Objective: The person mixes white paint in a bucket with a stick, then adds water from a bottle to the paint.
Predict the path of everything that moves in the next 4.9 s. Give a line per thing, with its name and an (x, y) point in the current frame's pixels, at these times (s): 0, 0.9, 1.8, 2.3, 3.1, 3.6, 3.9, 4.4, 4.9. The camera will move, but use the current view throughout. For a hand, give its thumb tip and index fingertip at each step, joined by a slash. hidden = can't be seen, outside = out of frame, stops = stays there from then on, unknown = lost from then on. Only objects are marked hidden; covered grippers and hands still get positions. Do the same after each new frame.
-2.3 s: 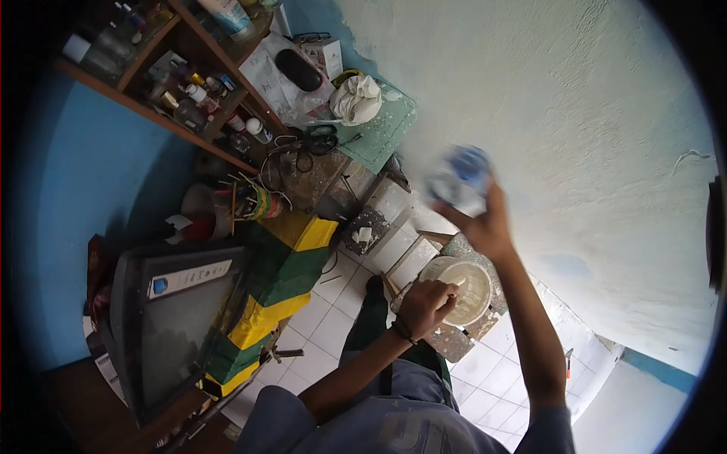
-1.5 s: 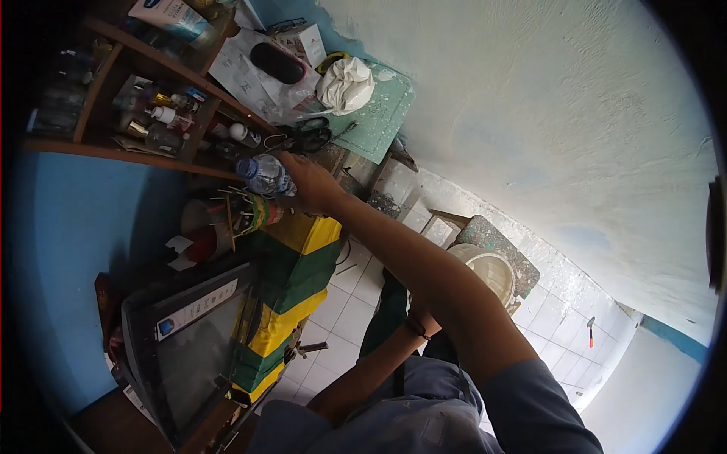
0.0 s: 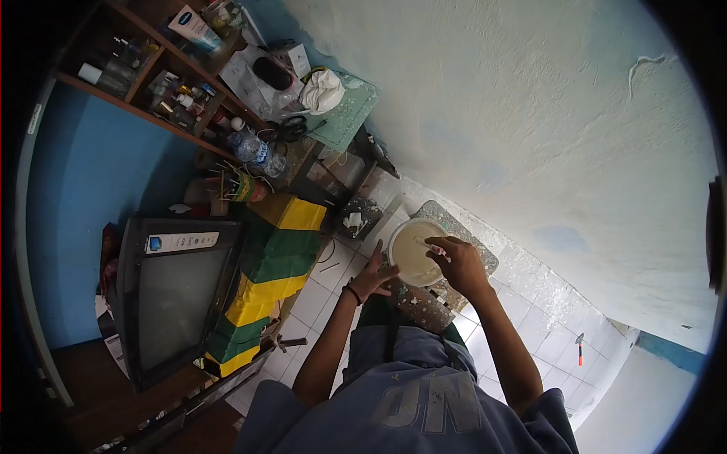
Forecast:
white paint bucket: (417, 252) (419, 251) (438, 260) (436, 284) (438, 288) (426, 290) (454, 280) (468, 271) (458, 279)
white-handled paintbrush: (427, 244) (414, 247) (462, 240) (458, 273) (443, 297) (438, 311) (481, 268) (486, 257) (490, 270)
left hand: (399, 269)/(380, 250) (413, 271)/(404, 227) (403, 279)/(394, 225) (371, 263)/(426, 252) (380, 262)/(417, 249) (385, 256)/(426, 249) (395, 253)/(428, 243) (456, 312)/(432, 230) (448, 309)/(430, 244)
right hand: (432, 255)/(430, 241) (414, 251)/(413, 239) (466, 254)/(470, 235) (462, 285)/(467, 268) (449, 298)/(443, 276) (453, 319)/(452, 305) (481, 279)/(484, 263) (490, 268)/(495, 255) (495, 284)/(502, 268)

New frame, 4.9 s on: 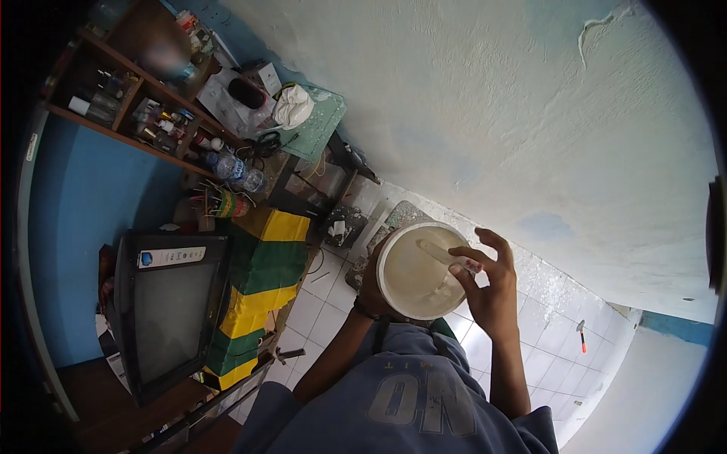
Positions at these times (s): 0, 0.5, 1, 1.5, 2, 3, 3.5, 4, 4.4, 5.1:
white paint bucket: (423, 270) (439, 273) (429, 273) (421, 262) (414, 265) (414, 266) (414, 265) (414, 265) (414, 266) (412, 259)
white-handled paintbrush: (445, 257) (457, 255) (445, 274) (418, 260) (403, 279) (412, 277) (410, 261) (408, 265) (409, 263) (403, 257)
left hand: (415, 301)/(394, 240) (426, 303)/(403, 241) (406, 291)/(401, 257) (405, 281)/(395, 254) (397, 282)/(391, 258) (398, 280)/(392, 257) (397, 279)/(391, 254) (398, 277)/(390, 253) (396, 279)/(388, 254) (393, 270)/(387, 249)
right hand: (452, 270)/(458, 254) (455, 264)/(460, 251) (454, 271)/(453, 257) (419, 263)/(416, 250) (414, 285)/(410, 275) (421, 276)/(422, 269) (420, 259)/(423, 258) (420, 272)/(423, 271) (416, 268)/(418, 264) (413, 260)/(415, 258)

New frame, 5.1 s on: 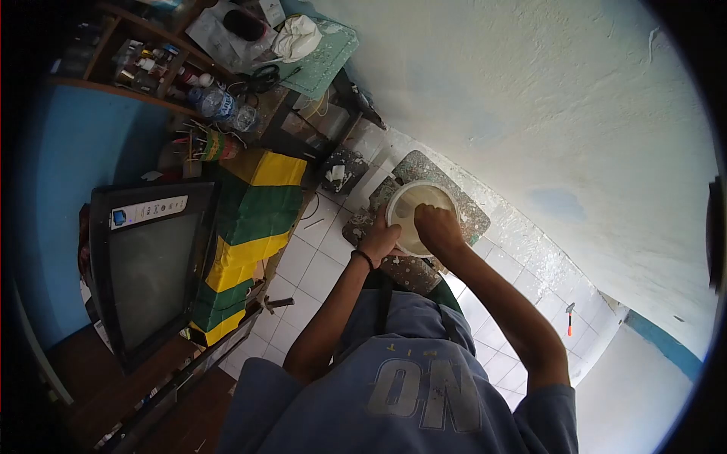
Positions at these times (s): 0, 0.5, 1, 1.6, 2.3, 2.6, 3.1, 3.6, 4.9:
white-handled paintbrush: (412, 216) (415, 228) (414, 221) (414, 218) (415, 213) (415, 230) (420, 220) (420, 235) (414, 219)
left hand: (400, 230)/(395, 204) (400, 232)/(394, 208) (400, 233)/(394, 207) (401, 229)/(396, 206) (400, 229)/(396, 208) (402, 228)/(398, 209) (400, 231)/(395, 212) (401, 231)/(394, 215) (397, 234)/(393, 219)
right hand: (424, 220)/(426, 218) (436, 232)/(438, 233) (428, 229)/(429, 229) (422, 226)/(424, 226) (425, 220)/(428, 217) (425, 234)/(427, 232) (430, 221)/(432, 219) (440, 238)/(441, 238) (422, 228)/(425, 228)

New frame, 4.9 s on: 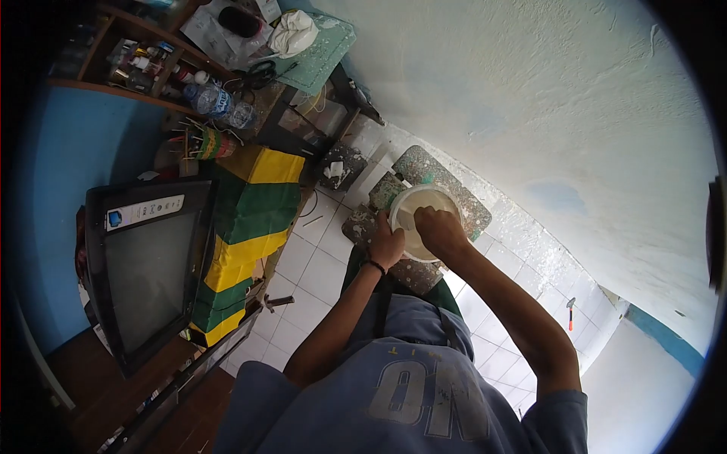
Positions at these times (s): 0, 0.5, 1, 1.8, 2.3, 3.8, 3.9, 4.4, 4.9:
white-handled paintbrush: (415, 215) (425, 221) (421, 230) (432, 220) (413, 219) (410, 226) (412, 221) (433, 234) (410, 232)
left hand: (398, 230)/(393, 215) (397, 231)/(391, 215) (400, 230)/(391, 215) (400, 229)/(395, 213) (402, 228)/(395, 214) (397, 240)/(389, 228) (394, 240)/(387, 228) (394, 242)/(385, 223) (396, 240)/(388, 230)
right hand: (423, 224)/(426, 223) (439, 229)/(440, 231) (426, 241)/(429, 241) (443, 223)/(451, 224) (429, 232)/(428, 230) (421, 224)/(422, 221) (432, 229)/(428, 221) (479, 253)/(462, 237) (419, 228)/(421, 223)

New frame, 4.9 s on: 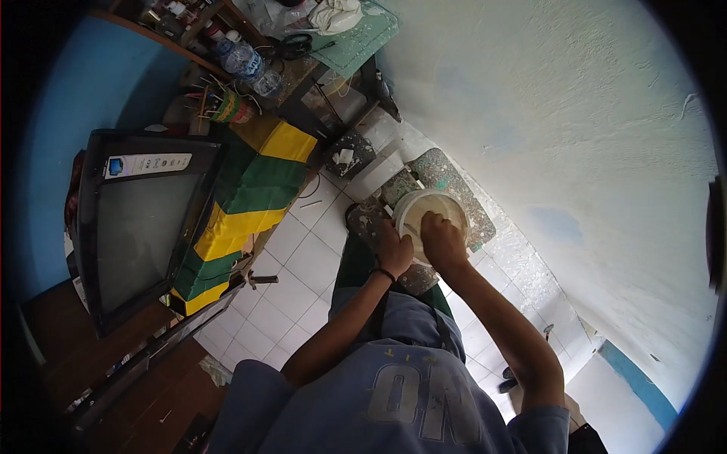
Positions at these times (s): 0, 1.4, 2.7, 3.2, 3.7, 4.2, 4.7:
white-handled paintbrush: (421, 233) (435, 235) (434, 237) (435, 230) (422, 227) (434, 217) (438, 225)
right hand: (431, 230)/(433, 226) (451, 239)/(451, 239) (436, 248)/(438, 249) (448, 227)/(454, 229) (428, 238)/(430, 236) (443, 226)/(446, 224) (451, 234)/(453, 235)

